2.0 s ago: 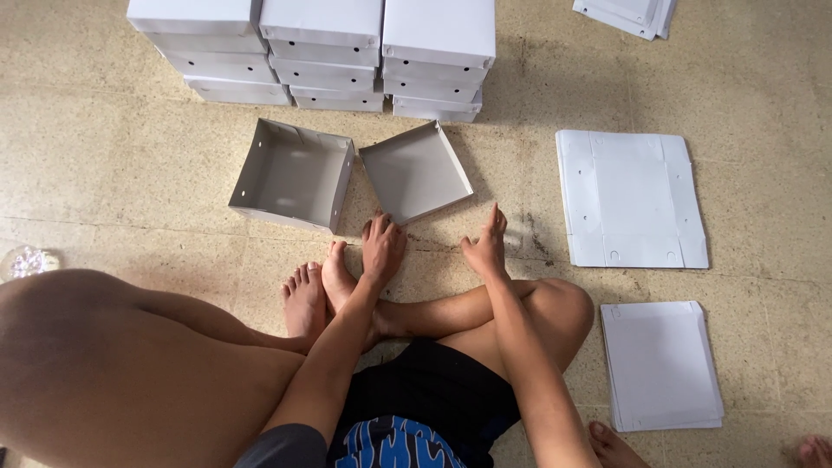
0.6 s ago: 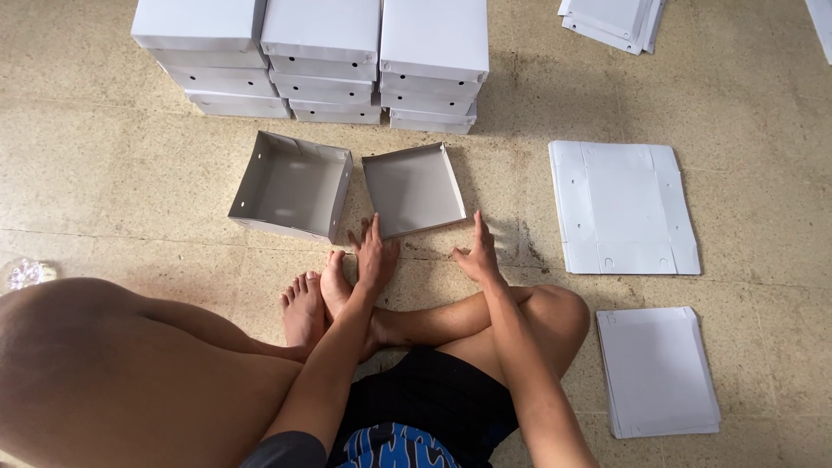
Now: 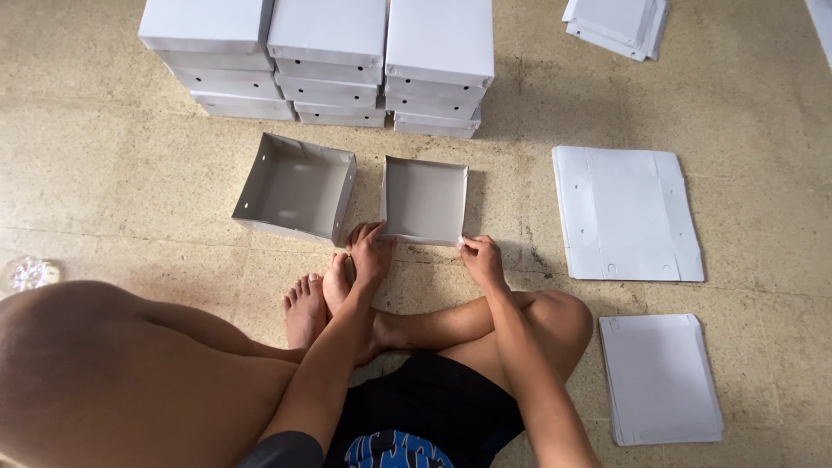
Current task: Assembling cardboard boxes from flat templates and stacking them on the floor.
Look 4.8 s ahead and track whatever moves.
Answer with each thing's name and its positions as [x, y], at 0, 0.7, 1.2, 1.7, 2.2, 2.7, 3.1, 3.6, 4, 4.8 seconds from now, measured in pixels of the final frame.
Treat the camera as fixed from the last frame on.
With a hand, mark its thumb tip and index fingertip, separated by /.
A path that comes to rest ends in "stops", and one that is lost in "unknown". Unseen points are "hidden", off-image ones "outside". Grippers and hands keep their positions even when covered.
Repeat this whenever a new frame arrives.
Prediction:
shallow white cardboard lid: [425, 200] [432, 216] [428, 213] [424, 212] [427, 206] [432, 207] [436, 215] [444, 217] [455, 219] [487, 223]
deep white cardboard box base with holes: [296, 189] [296, 189] [296, 189] [296, 189] [296, 189] [296, 189] [296, 189] [296, 189] [326, 191] [404, 205]
left hand: [399, 238]/[386, 221] [395, 234]/[371, 210] [405, 237]/[375, 220] [416, 258]/[383, 222] [411, 249]/[387, 222] [409, 251]/[393, 222] [416, 258]/[397, 234] [379, 221]/[377, 201] [359, 241]/[362, 235] [359, 196]/[327, 169]
right hand: [458, 249]/[462, 237] [459, 241]/[460, 264] [463, 259]/[495, 218] [457, 251]/[468, 233] [457, 245]/[472, 232] [461, 243]/[472, 239] [477, 238]/[483, 236] [490, 233]/[486, 238] [499, 236]/[494, 242] [441, 264]/[447, 223]

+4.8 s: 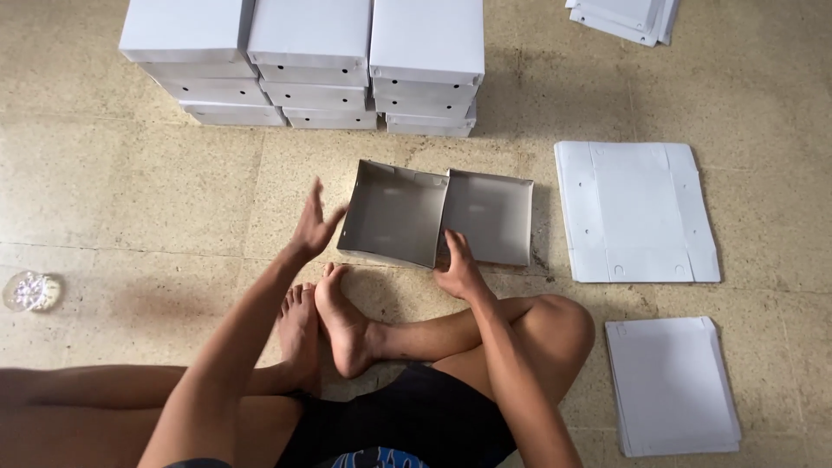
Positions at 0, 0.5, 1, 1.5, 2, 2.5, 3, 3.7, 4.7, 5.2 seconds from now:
shallow white cardboard lid: [490, 218] [490, 218] [490, 218] [490, 218] [476, 231] [456, 185] [385, 197] [424, 203] [414, 223] [420, 221]
deep white cardboard box base with holes: [394, 214] [381, 222] [380, 212] [374, 210] [359, 216] [358, 231] [362, 245] [392, 252] [395, 273] [416, 274]
left hand: [350, 206]/[318, 180] [357, 258]/[356, 230] [350, 252]/[327, 218] [377, 270]/[381, 266] [408, 282]/[401, 270] [423, 293]/[419, 284] [433, 288]/[431, 276] [417, 269]/[368, 235] [400, 271]/[382, 240] [399, 265]/[382, 244]
right hand: [438, 271]/[443, 230] [400, 268]/[415, 242] [397, 270]/[419, 233] [470, 241]/[482, 226] [524, 238]/[521, 244] [478, 171]/[487, 151] [388, 229]/[378, 205] [417, 248]/[412, 227] [413, 286]/[411, 254] [433, 265]/[480, 243]

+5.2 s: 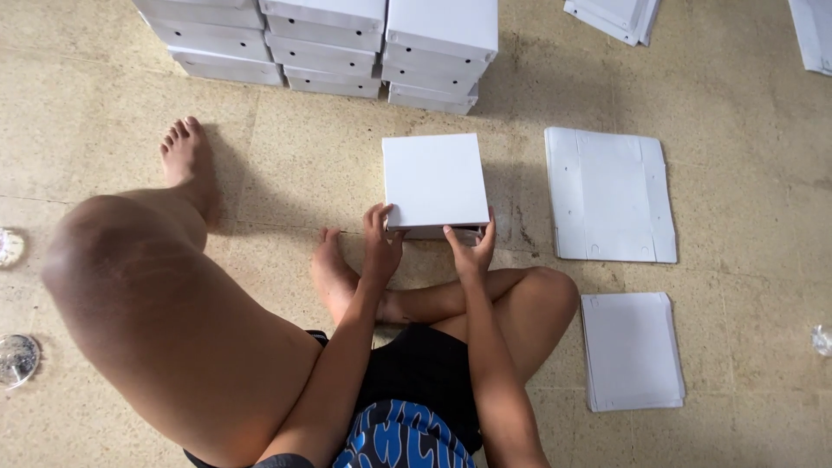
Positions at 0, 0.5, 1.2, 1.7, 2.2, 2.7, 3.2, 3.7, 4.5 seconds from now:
shallow white cardboard lid: [435, 181] [431, 176] [429, 152] [421, 185] [474, 134] [438, 148] [433, 142] [427, 169] [440, 161]
deep white cardboard box base with holes: [435, 233] [434, 230] [452, 166] [445, 195] [533, 157] [483, 162] [470, 160] [460, 179] [480, 165]
left hand: [407, 227]/[392, 204] [424, 231]/[390, 207] [433, 178]/[426, 144] [404, 164]/[410, 166] [437, 157]/[450, 117] [438, 179]/[435, 111] [435, 168]/[438, 131] [429, 153]/[414, 135] [370, 132]/[389, 88]
right hand: [442, 228]/[488, 208] [466, 208]/[476, 200] [465, 166]/[471, 144] [457, 163]/[461, 168] [535, 176]/[506, 136] [527, 173]/[520, 127] [488, 172]/[495, 150] [505, 165]/[491, 138] [563, 171]/[540, 123]

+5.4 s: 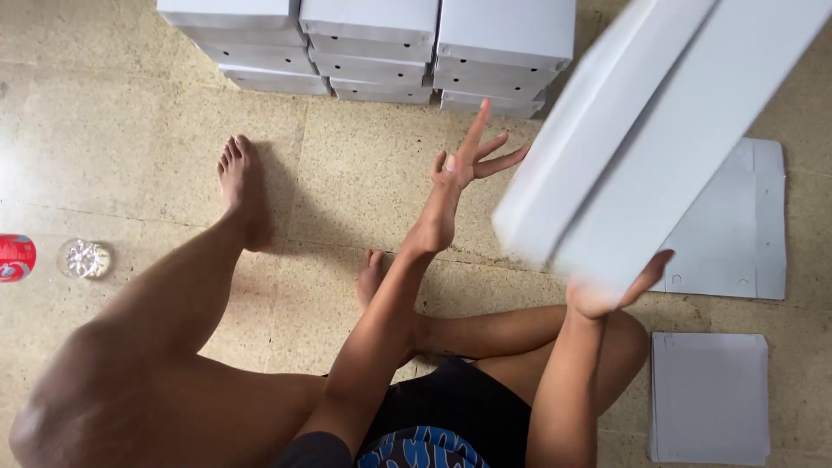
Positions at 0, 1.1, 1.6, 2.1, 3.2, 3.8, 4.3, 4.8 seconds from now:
shallow white cardboard lid: [605, 124] [455, 5] outside outside outside stops
deep white cardboard box base with holes: [682, 143] hidden outside outside outside stops
left hand: [464, 161]/[484, 97] [432, 93]/[428, 33] unknown
right hand: [666, 271]/[662, 215] [482, 63]/[473, 36] outside outside [490, 217]/[508, 193] [609, 233]/[645, 210] [609, 243]/[636, 218] [601, 243]/[628, 222]

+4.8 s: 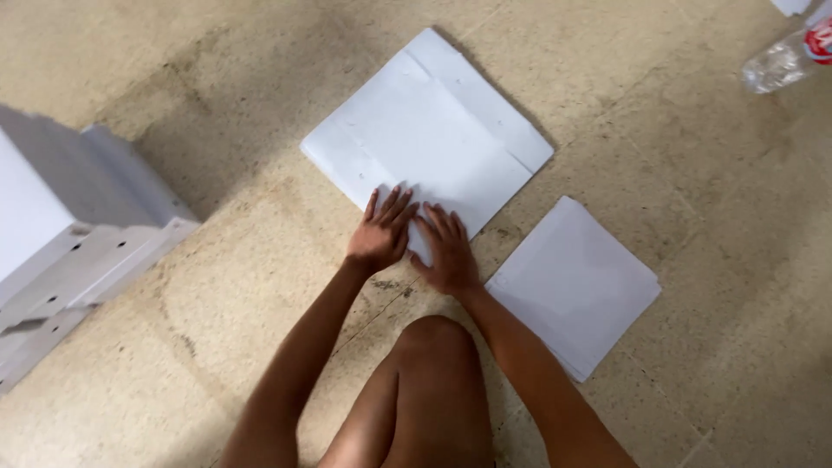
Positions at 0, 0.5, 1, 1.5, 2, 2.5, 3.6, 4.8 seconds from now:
flat white cardboard box template with holes: [426, 140] [426, 140] [426, 140] [426, 140] [426, 146] [436, 148] [264, 342] [260, 355]
left hand: [405, 230]/[416, 203] [403, 248]/[419, 210] [393, 245]/[421, 216] [393, 235]/[419, 215] [388, 231]/[415, 212] [387, 201]/[404, 193] [177, 392]/[175, 376] [366, 399]/[337, 378]
right hand: [412, 257]/[414, 217] [409, 255]/[415, 218] [412, 250]/[418, 220] [415, 251]/[423, 220] [413, 252]/[427, 217] [414, 251]/[446, 217] [455, 250]/[455, 223] [347, 342]/[361, 318]

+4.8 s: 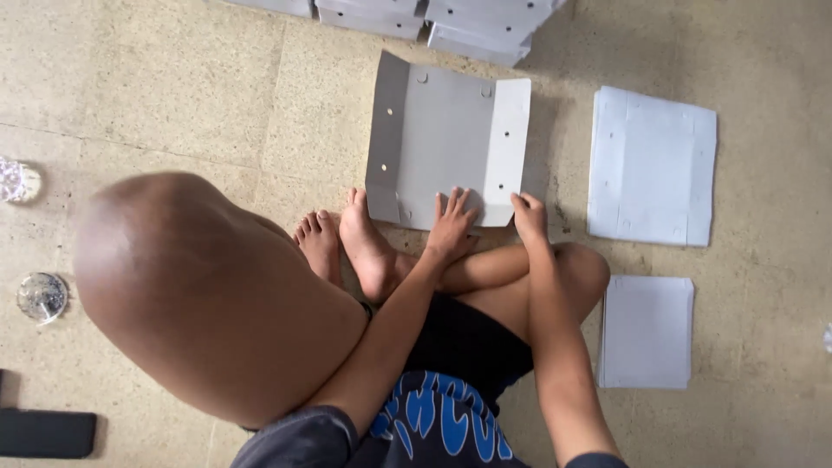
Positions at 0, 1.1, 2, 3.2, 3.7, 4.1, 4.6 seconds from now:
flat white cardboard box template with holes: [449, 146] [457, 140] [444, 164] [443, 157] [439, 155] stops
left hand: [476, 239]/[479, 206] [494, 215]/[496, 211] [508, 210]/[517, 206] [514, 207]/[524, 199] [511, 205]/[523, 198] [513, 204]/[524, 195] [513, 206]/[519, 192]
right hand: [512, 192]/[519, 193] [498, 220]/[514, 201] [515, 196]/[514, 200] stops

